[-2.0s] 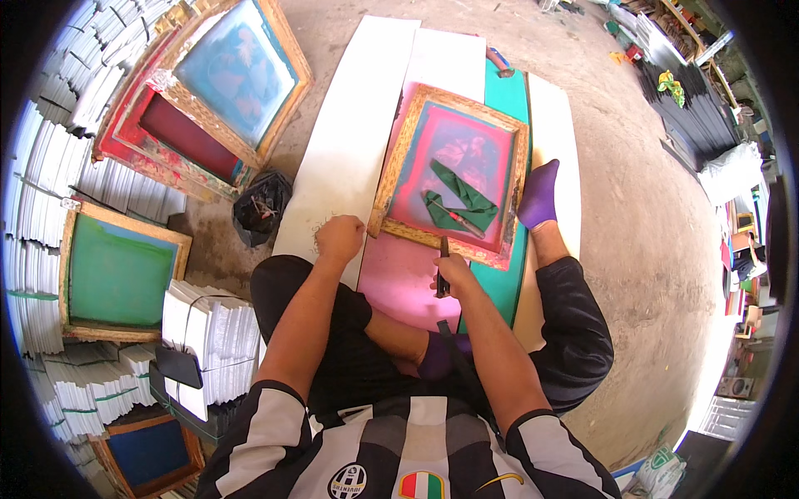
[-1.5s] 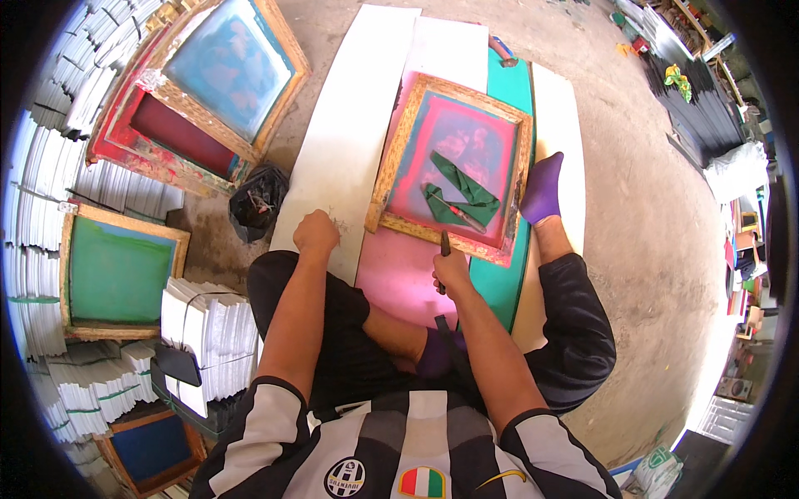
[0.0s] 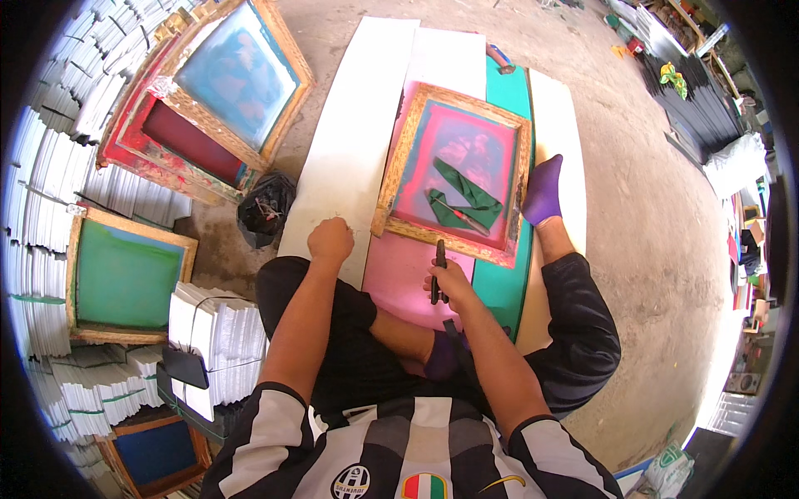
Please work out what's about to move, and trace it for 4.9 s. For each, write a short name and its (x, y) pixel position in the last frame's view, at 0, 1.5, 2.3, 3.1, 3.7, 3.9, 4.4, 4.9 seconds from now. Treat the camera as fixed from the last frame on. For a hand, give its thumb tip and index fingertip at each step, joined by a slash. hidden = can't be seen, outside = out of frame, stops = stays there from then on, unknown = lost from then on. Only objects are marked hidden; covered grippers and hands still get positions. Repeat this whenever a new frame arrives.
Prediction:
black-handled pliers: (439, 269) (416, 274) (440, 264) (437, 264) (418, 277) (418, 279) (445, 264) (451, 263)
left hand: (345, 232)/(341, 234) (399, 251)/(404, 244) (340, 237)/(337, 237) (359, 231)/(349, 232) (404, 255)/(406, 250) (402, 252)/(401, 250) (395, 243)/(393, 241) (390, 233)/(388, 234)
right hand: (430, 267)/(431, 262) (408, 279)/(403, 274) (430, 259)/(432, 257) (430, 258)/(428, 264) (412, 283)/(407, 276) (410, 286)/(406, 272) (434, 260)/(436, 261) (440, 258)/(444, 261)

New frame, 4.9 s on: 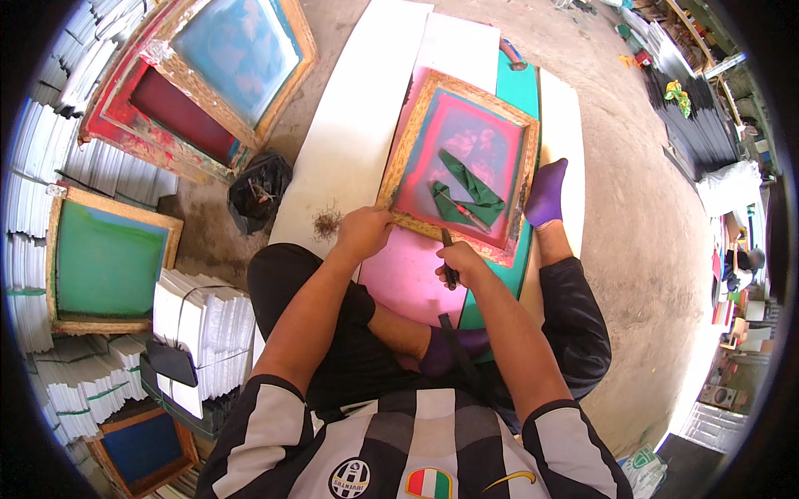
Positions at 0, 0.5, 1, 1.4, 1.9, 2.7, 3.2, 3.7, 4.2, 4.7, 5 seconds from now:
black-handled pliers: (448, 257) (439, 262) (452, 261) (461, 256) (455, 258) (443, 265) (416, 274) (436, 263) (438, 257) (434, 259) (428, 262)
left hand: (390, 224)/(387, 225) (343, 218)/(334, 220) (356, 215)/(341, 221) (360, 210)/(349, 215) (363, 209)/(353, 215) (366, 206)/(356, 210) (402, 250)/(402, 245) (342, 220)/(339, 217) (347, 220)/(346, 213) (373, 218)/(369, 220) (381, 217)/(378, 214)
right hand: (438, 252)/(440, 255) (431, 261)/(430, 258) (443, 259)/(441, 259) (453, 255)/(452, 259) (446, 257)/(451, 268) (434, 262)/(440, 266) (409, 276)/(414, 276) (426, 258)/(425, 261) (429, 253)/(429, 256) (428, 255)/(427, 263) (421, 260)/(421, 266)

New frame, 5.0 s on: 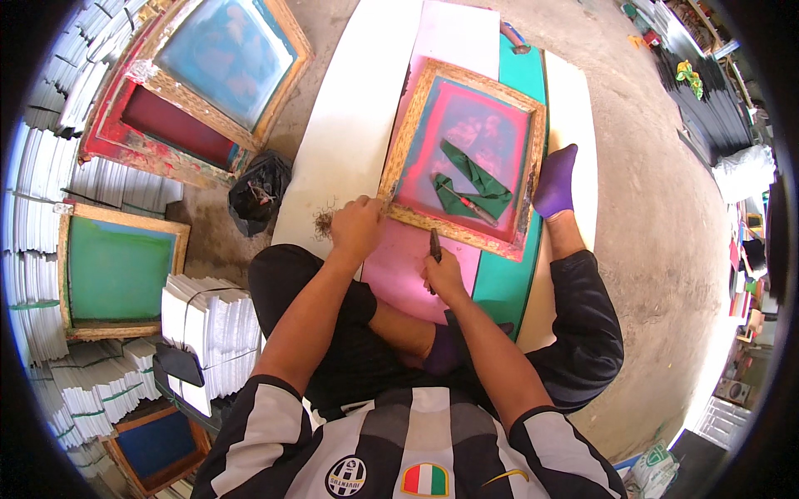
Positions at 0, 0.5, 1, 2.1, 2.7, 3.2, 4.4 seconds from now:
black-handled pliers: (434, 257) (418, 266) (438, 257) (437, 254) (417, 267) (428, 258) (426, 255)
left hand: (382, 214)/(380, 210) (400, 238)/(403, 234) (330, 215)/(324, 214) (370, 222)/(367, 222) (400, 238)/(404, 231) (370, 214)/(369, 213) (362, 215)/(356, 216)
right hand: (427, 256)/(427, 261) (409, 268)/(405, 260) (426, 253)/(426, 254) (432, 250)/(433, 255) (408, 268)/(404, 266) (417, 257)/(417, 252) (418, 252)/(416, 255)

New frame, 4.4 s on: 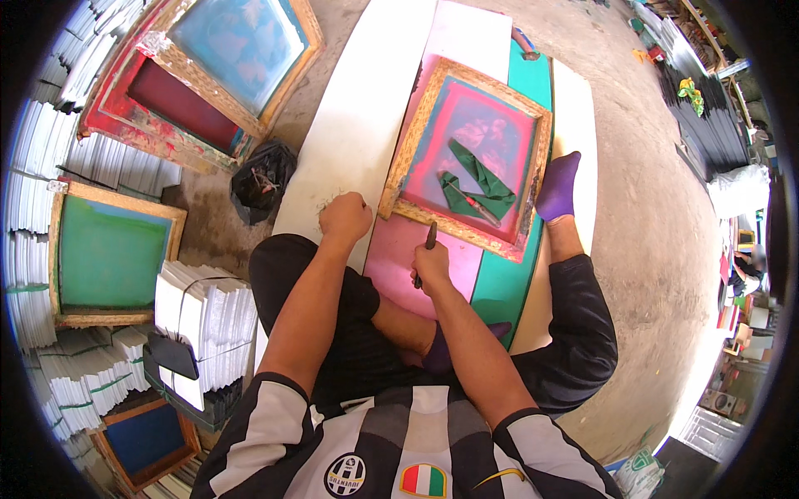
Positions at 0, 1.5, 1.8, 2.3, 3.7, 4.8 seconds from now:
black-handled pliers: (427, 252) (442, 250) (440, 249) (436, 252) (441, 250) (450, 248)
left hand: (366, 209)/(359, 209) (350, 207)/(333, 205) (366, 210)/(346, 210) (372, 209)/(355, 215) (374, 207)/(371, 205) (374, 209)/(368, 207)
right hand: (420, 248)/(418, 252) (430, 248)/(432, 250) (430, 247)/(430, 252) (426, 250)/(425, 250) (430, 247)/(431, 249) (436, 244)/(442, 243)

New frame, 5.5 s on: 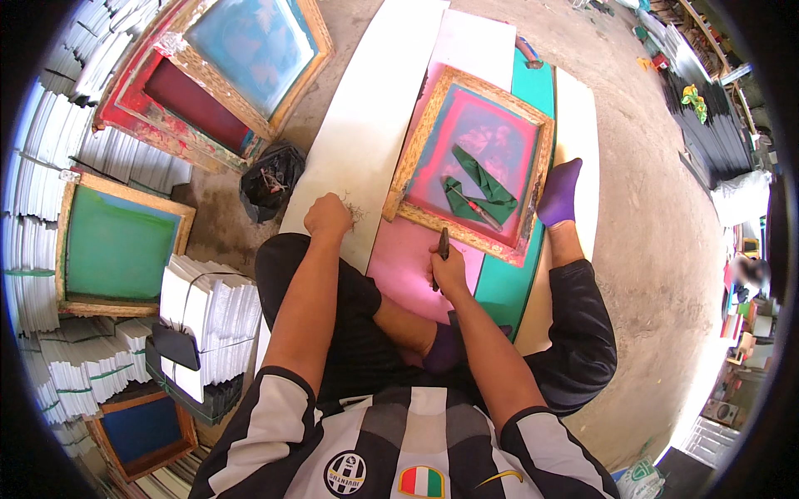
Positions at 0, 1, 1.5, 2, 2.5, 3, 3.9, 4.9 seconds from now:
left hand: (344, 212)/(334, 209) (369, 211)/(364, 210) (347, 213)/(339, 209) (353, 213)/(338, 209) (363, 209)/(349, 214) (373, 207)/(359, 212) (377, 208)/(368, 209) (359, 211)/(356, 211)

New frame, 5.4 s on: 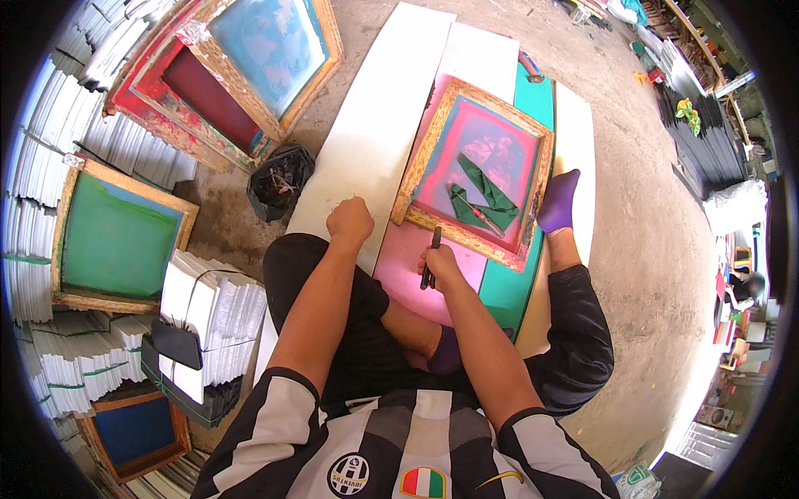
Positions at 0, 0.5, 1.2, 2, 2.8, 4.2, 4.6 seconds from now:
left hand: (362, 216)/(359, 214) (375, 217)/(365, 217) (409, 232)/(410, 224) (378, 217)/(372, 216) (372, 219)/(358, 217) (403, 232)/(404, 228) (372, 213)/(369, 211)
right hand: (423, 252)/(422, 256) (426, 253)/(423, 255) (415, 266)/(412, 261) (421, 262)/(418, 247) (421, 253)/(423, 250) (411, 265)/(407, 253) (421, 249)/(421, 249)

